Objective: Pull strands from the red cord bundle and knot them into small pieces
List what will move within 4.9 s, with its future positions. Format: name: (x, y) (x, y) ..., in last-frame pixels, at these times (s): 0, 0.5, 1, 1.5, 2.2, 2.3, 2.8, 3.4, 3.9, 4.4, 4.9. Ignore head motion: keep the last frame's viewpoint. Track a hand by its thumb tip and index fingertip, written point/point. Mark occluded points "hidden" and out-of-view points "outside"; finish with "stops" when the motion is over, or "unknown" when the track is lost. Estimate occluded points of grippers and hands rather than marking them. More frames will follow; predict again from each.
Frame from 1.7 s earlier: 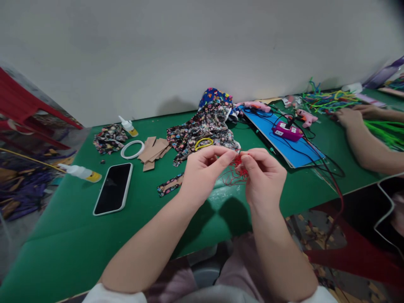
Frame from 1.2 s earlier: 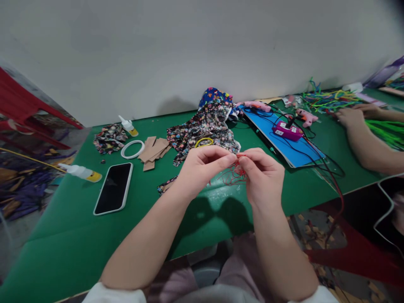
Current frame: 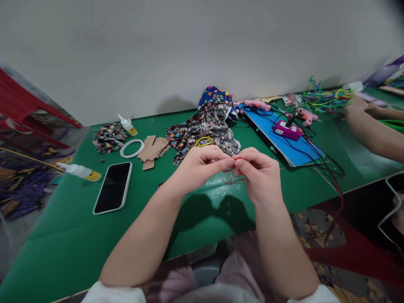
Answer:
red cord strand: (235, 163) (233, 171) (240, 163) (239, 160) (238, 167) (237, 167) (236, 166) (238, 164) (237, 157) (246, 156) (235, 166)
left hand: (235, 161)/(235, 171) (235, 166)/(230, 179) (241, 160)/(241, 155) (238, 157)/(237, 158) (246, 161)/(239, 168) (246, 161)/(240, 167) (246, 158)/(236, 162) (240, 158)/(238, 161) (234, 159)/(234, 165) (221, 169)/(221, 173) (212, 176)/(212, 178)
right hand: (234, 161)/(235, 159) (233, 165)/(235, 167) (242, 155)/(243, 158) (238, 164)/(237, 145) (239, 163)/(246, 161) (239, 162)/(247, 162) (237, 160)/(238, 154) (240, 157)/(242, 157) (245, 147)/(245, 149) (266, 141)/(266, 144) (260, 148)/(261, 149)

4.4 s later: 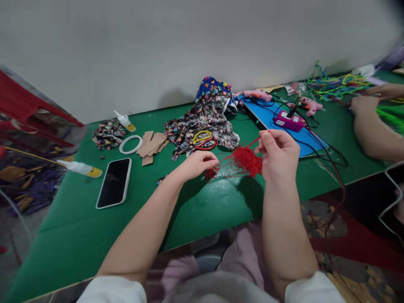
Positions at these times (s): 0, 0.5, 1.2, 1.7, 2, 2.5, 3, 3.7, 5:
red cord strand: (243, 149) (233, 159) (206, 170) (209, 175) (210, 177) (199, 174) (206, 170) (204, 170) (207, 168)
left hand: (219, 163)/(219, 167) (210, 170)/(210, 172) (200, 163)/(201, 159) (196, 162)/(196, 158) (194, 164)/(193, 157) (192, 160)/(195, 152) (205, 169)/(187, 147) (205, 169)/(190, 144) (205, 170)/(199, 161)
right hand: (263, 132)/(263, 135) (256, 140)/(258, 141) (208, 173)/(209, 176) (216, 178)/(219, 182) (218, 177)/(220, 180) (198, 179)/(198, 181) (209, 168)/(210, 169) (205, 166)/(206, 166) (208, 162)/(209, 159)

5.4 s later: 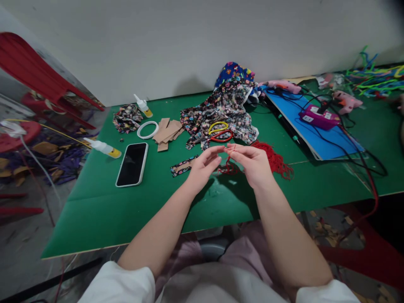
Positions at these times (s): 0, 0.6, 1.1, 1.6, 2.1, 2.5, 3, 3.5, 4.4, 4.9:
left hand: (222, 159)/(225, 148) (223, 162)/(224, 155) (218, 153)/(218, 154) (219, 153)/(219, 155) (222, 157)/(222, 157) (223, 157)/(223, 158) (222, 158)/(222, 159) (222, 159)/(224, 161) (221, 164)/(222, 166) (220, 164)/(222, 165)
right hand: (230, 154)/(231, 151) (221, 161)/(221, 159) (230, 154)/(230, 154) (223, 154)/(223, 153) (223, 155)/(224, 153) (223, 155)/(224, 153) (223, 155)/(223, 154) (224, 153)/(225, 152) (223, 158)/(222, 158) (222, 158)/(222, 159)

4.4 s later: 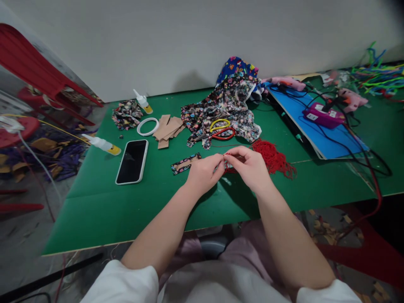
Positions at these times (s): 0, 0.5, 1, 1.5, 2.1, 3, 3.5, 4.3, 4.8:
red cord strand: (226, 162) (226, 162) (237, 157) (235, 157) (227, 159) (227, 164) (230, 162) (226, 165) (225, 166)
left hand: (223, 162)/(224, 164) (222, 162)/(224, 163) (223, 160)/(224, 163) (216, 151)/(216, 155) (222, 152)/(224, 159) (230, 161)/(228, 170) (206, 143)/(209, 152) (225, 158)/(224, 168) (228, 163)/(221, 171)
right hand: (225, 157)/(224, 156) (224, 156)/(224, 157) (242, 143)/(242, 144) (257, 140)/(257, 140) (227, 151)/(227, 153) (224, 158)/(224, 160) (232, 150)/(233, 152) (223, 156)/(224, 157) (222, 161)/(224, 163)

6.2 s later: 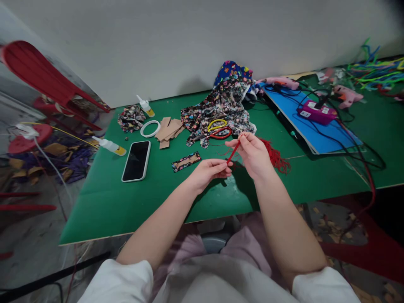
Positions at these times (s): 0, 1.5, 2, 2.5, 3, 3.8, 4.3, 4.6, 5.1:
red cord strand: (233, 153) (227, 149) (226, 152) stops
left hand: (230, 165)/(231, 165) (225, 148)/(230, 149) (222, 149)/(226, 151) (222, 152)/(225, 152) stops
right hand: (240, 135)/(239, 139) (228, 145)/(227, 145) (237, 141)/(231, 138) (225, 155)/(225, 150) (233, 146)/(230, 145) (225, 155)/(225, 150) (231, 148)/(227, 149) (230, 149)/(228, 148) (227, 151)/(227, 150)

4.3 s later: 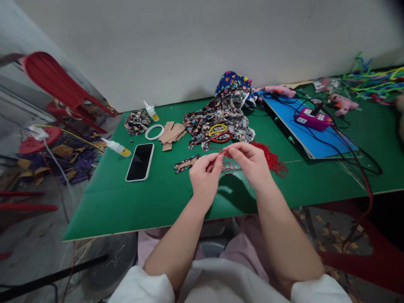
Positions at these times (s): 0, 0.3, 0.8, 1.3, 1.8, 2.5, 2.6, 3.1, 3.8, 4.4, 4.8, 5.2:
left hand: (222, 156)/(222, 156) (220, 155)/(222, 155) (220, 154)/(222, 155) (224, 155)/(226, 156) (223, 155)/(224, 156) (222, 155)/(224, 156) (222, 154)/(225, 156) (223, 156)/(225, 157) (224, 155)/(226, 157) (226, 160)/(228, 159) (228, 161)/(230, 161) (229, 161)/(231, 161)
right hand: (229, 150)/(225, 151) (228, 151)/(227, 150) (226, 153)/(225, 152) (228, 152)/(229, 155) (233, 148)/(229, 150) (228, 154)/(227, 154) (228, 155)/(226, 154) (229, 154)/(229, 156) (234, 148)/(230, 149) (231, 157)/(227, 157) (233, 158)/(230, 159) (236, 156)/(233, 159)

